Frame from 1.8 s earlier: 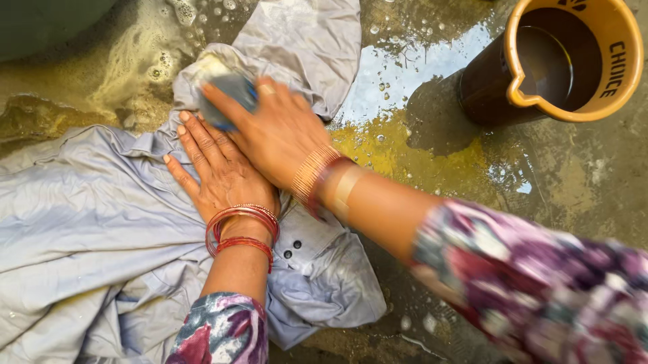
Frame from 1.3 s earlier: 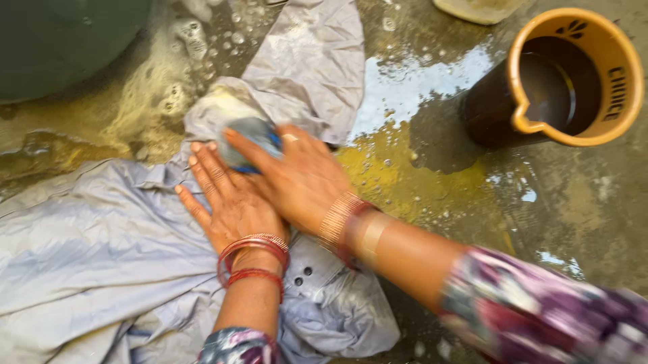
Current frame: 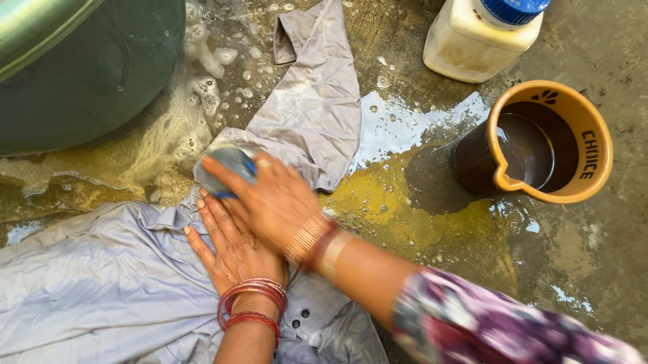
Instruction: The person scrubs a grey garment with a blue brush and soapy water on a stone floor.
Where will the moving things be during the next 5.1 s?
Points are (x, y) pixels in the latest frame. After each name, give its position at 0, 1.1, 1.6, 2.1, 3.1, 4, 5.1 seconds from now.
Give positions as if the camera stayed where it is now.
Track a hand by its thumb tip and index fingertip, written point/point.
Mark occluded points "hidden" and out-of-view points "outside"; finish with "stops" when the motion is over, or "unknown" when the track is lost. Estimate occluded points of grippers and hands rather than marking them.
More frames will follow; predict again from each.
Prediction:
blue and grey scrub brush: (229, 172) (270, 213) (304, 132) (344, 120) (307, 123) (277, 174) (304, 97)
grey shirt: (202, 283) (229, 305) (230, 274) (241, 276) (233, 277) (223, 286) (221, 283)
left hand: (260, 229)/(225, 200) (261, 255)/(237, 233) (272, 228)/(232, 196) (274, 239)/(222, 210) (261, 222)/(241, 193) (245, 221)/(218, 194) (246, 220)/(221, 192)
right hand: (232, 210)/(213, 161) (272, 260)/(266, 198) (305, 164)/(287, 113) (344, 149)/(328, 100) (306, 159)/(291, 108) (282, 196)/(257, 153) (298, 131)/(283, 77)

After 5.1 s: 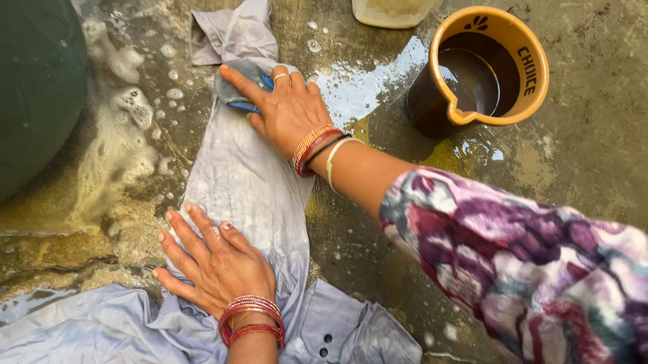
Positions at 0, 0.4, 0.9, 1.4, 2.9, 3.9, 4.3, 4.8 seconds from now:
blue and grey scrub brush: (246, 87) (244, 144) (251, 105) (252, 97) (240, 104) (270, 140) (260, 123) (236, 117)
grey shirt: (218, 298) (199, 309) (225, 289) (223, 284) (226, 284) (243, 303) (243, 303) (223, 281)
brown mug with orange rim: (479, 73) (479, 73) (479, 73) (479, 73) (479, 73) (474, 88) (474, 76) (474, 76)
left hand: (224, 228)/(190, 208) (224, 225)/(190, 203) (227, 226)/(194, 203) (226, 223)/(192, 201) (227, 224)/(192, 204) (277, 158)/(297, 152) (243, 154)/(246, 144) (251, 205)/(203, 183)
right hand: (251, 125)/(217, 71) (257, 172)/(220, 130) (267, 144)/(229, 96) (259, 135)/(227, 83) (246, 142)/(214, 90) (449, 20)/(446, 27) (274, 157)/(263, 134) (267, 160)/(244, 108)

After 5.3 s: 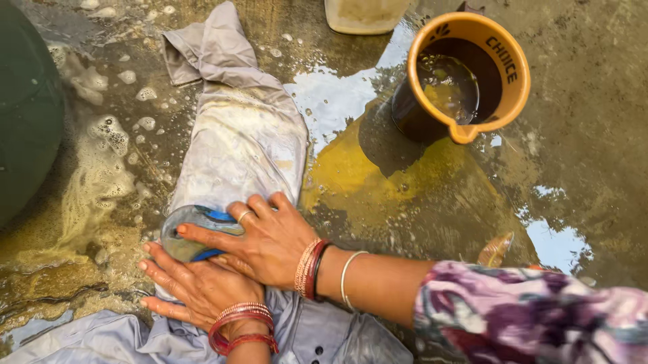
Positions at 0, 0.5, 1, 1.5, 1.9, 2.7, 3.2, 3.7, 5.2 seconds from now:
blue and grey scrub brush: (205, 234) (207, 235) (211, 228) (210, 239) (206, 178) (231, 104) (226, 109) (211, 117) (241, 121)
grey shirt: (213, 313) (204, 325) (198, 324) (198, 332) (189, 331) (219, 323) (215, 324) (207, 325) (210, 322)
left hand: (212, 249)/(177, 248) (211, 247)/(164, 239) (208, 248)/(163, 236) (202, 254)/(158, 241) (207, 241)/(164, 228) (208, 248)/(165, 233) (207, 250)/(163, 236) (209, 250)/(172, 232) (213, 246)/(173, 229)
right hand: (222, 238)/(185, 205) (226, 239)/(183, 201) (229, 240)/(186, 207) (225, 251)/(185, 211) (226, 204)/(184, 163) (243, 140)/(212, 91) (236, 144)/(203, 96) (227, 151)/(190, 103) (257, 157)/(219, 109)

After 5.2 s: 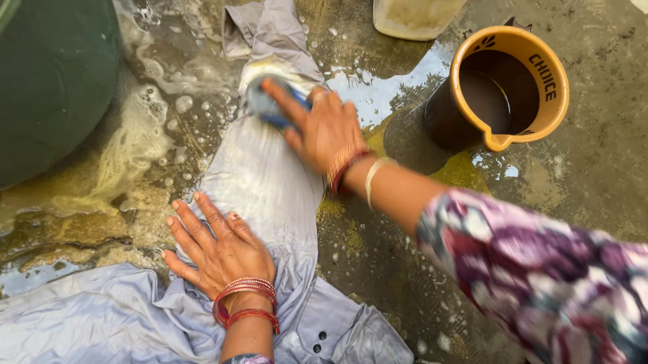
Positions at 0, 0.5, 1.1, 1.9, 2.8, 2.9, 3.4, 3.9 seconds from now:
blue and grey scrub brush: (278, 102) (266, 89) (262, 86) (253, 176) (233, 207) (245, 189) (245, 194) (254, 198)
right hand: (288, 138)/(263, 85) (279, 131)/(251, 79) (270, 123)/(247, 65) (269, 194)/(234, 151) (255, 210)/(217, 172) (262, 212)/(222, 172) (261, 214)/(223, 173) (276, 223)/(236, 180)

